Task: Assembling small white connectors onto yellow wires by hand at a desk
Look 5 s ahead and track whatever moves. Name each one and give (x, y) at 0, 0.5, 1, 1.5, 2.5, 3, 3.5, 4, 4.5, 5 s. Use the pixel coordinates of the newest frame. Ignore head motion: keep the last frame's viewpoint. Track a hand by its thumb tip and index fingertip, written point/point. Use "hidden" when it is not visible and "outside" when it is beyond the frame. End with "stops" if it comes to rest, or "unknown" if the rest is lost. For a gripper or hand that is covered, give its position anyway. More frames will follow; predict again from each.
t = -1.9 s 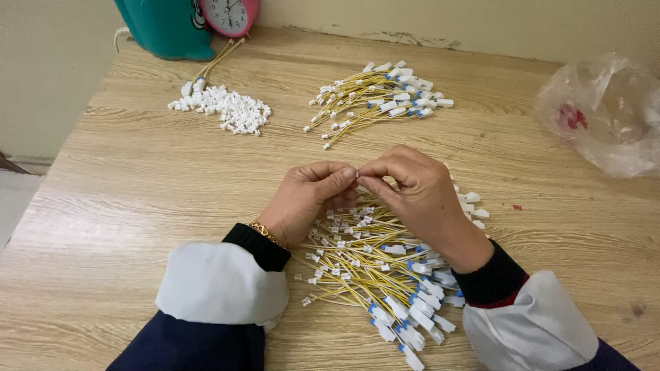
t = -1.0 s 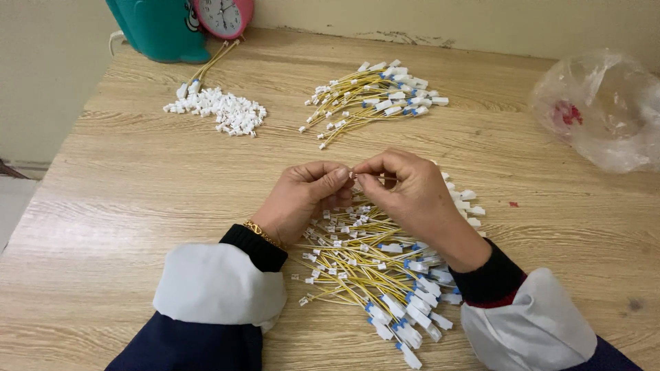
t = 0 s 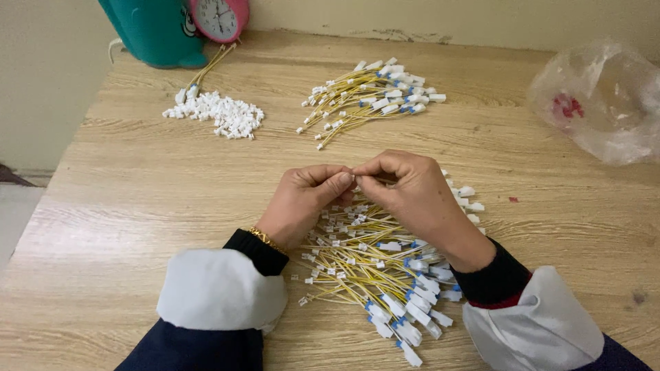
yellow wire with white connectors: hidden hidden hidden (366, 119) (383, 167) (383, 172) (371, 170) stops
left hand: (350, 175)/(357, 176) (343, 171)/(350, 176) (345, 168)/(351, 173) (345, 170)/(353, 174) (335, 170)/(341, 158) (336, 172)/(340, 164) (321, 170)/(327, 160) stops
right hand: (363, 178)/(354, 177) (385, 189)/(374, 182) (396, 118)/(395, 111) (398, 126)/(402, 123) (407, 173)/(407, 168) (409, 173)/(411, 171) (468, 162)/(460, 150) (531, 209)/(514, 196) (527, 218)/(519, 213) (513, 219)/(514, 218)

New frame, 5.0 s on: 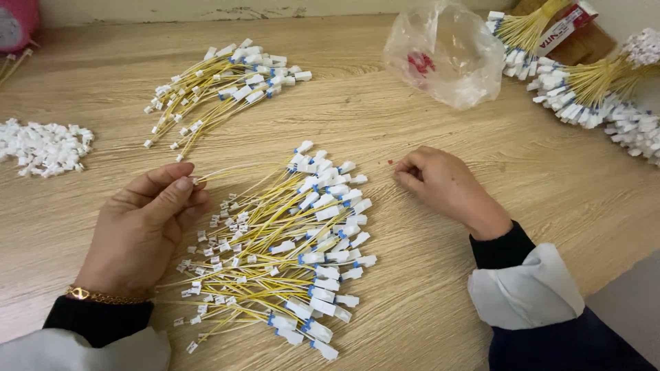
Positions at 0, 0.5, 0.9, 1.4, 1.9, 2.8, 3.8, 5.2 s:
yellow wire with white connectors: (250, 165) (256, 164) (222, 174) (240, 167) (239, 161) (237, 177) (239, 172) (237, 172)
left hand: (185, 186)/(189, 171) (198, 182)/(203, 170) (211, 176)/(215, 167) (211, 176)/(214, 168) (203, 173)/(210, 170) (203, 177)/(211, 175) (203, 179)/(196, 158) (202, 180)/(196, 159)
right hand: (397, 178)/(399, 177) (307, 148)/(304, 159) (213, 151)/(217, 168) (205, 167)/(212, 171) (211, 167)/(205, 162) (199, 178)/(186, 177) (204, 179)/(196, 177) (205, 177)/(195, 177)

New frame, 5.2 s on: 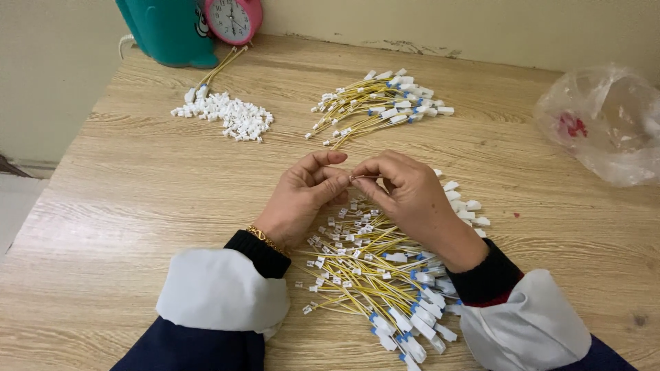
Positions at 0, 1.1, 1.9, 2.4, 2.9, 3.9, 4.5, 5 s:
left hand: (347, 177)/(343, 159) (345, 176)/(344, 157) (348, 179)/(347, 160) (348, 171)/(353, 174) stops

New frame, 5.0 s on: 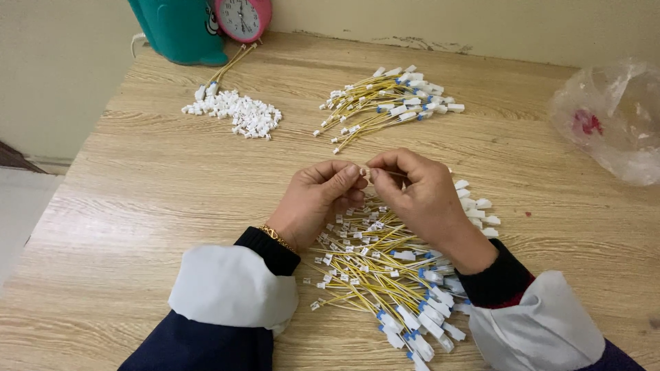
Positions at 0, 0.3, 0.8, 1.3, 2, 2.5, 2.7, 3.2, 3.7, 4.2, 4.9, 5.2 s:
yellow wire with white connectors: (395, 174) (397, 178) (400, 181) (403, 185) hidden hidden hidden hidden hidden hidden hidden hidden
yellow wire with white connectors: hidden hidden hidden (373, 124) (372, 123) (378, 129) (399, 154) (402, 173) (398, 175) (390, 167) stops
left hand: (355, 168)/(361, 174) (357, 172)/(363, 177) (362, 177)/(366, 177) (364, 181)/(367, 182) (362, 181)/(366, 179) (348, 160)/(356, 154) (344, 154)/(358, 155) (348, 170)/(355, 161) (351, 170)/(354, 179) (333, 159)/(337, 163) (336, 161)/(340, 167) (339, 161)/(343, 169)
right hand: (375, 172)/(371, 167) (375, 179)/(371, 174) (376, 181)/(369, 176) (417, 188)/(409, 186) (389, 119)/(386, 117) (424, 119)/(425, 116) (440, 148)/(440, 147) (447, 178)/(446, 171) (472, 177)/(463, 167) (534, 215)/(531, 210) (523, 209)/(525, 206) (536, 203)/(538, 201)

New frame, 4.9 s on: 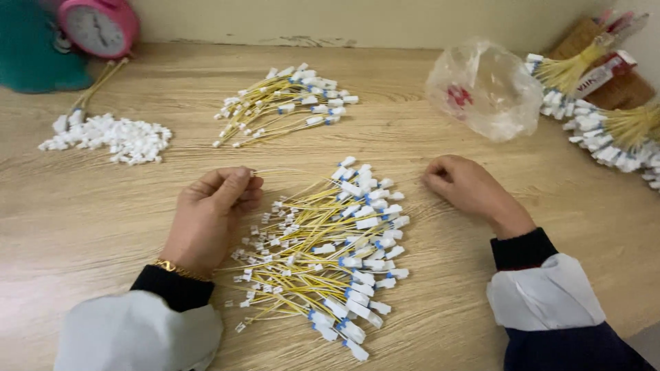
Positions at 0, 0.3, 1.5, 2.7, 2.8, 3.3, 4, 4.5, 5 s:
left hand: (241, 171)/(248, 177) (244, 171)/(251, 177) (242, 176)/(247, 181) (243, 177)/(248, 181) (243, 178)/(248, 181) (262, 179)/(261, 177) (266, 175)/(268, 172) (265, 177)/(269, 174) (270, 182)/(275, 181)
right hand: (424, 180)/(426, 177) (433, 173)/(435, 171) (447, 185)/(432, 188) (425, 185)/(428, 186) (425, 185)/(427, 189) (339, 168)/(339, 177) (265, 176)/(273, 175) (265, 173)/(272, 173) (262, 184)/(269, 175)

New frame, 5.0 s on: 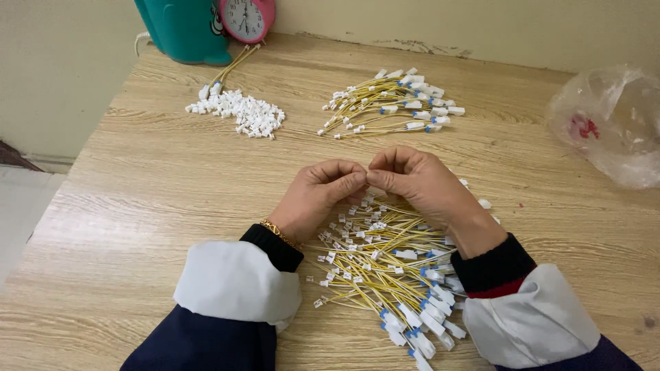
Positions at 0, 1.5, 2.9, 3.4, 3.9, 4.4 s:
left hand: (366, 177)/(368, 177) (353, 166)/(354, 157) (352, 166)/(351, 155) (353, 168)/(351, 154) (350, 167)/(350, 153) (356, 171)/(355, 156)

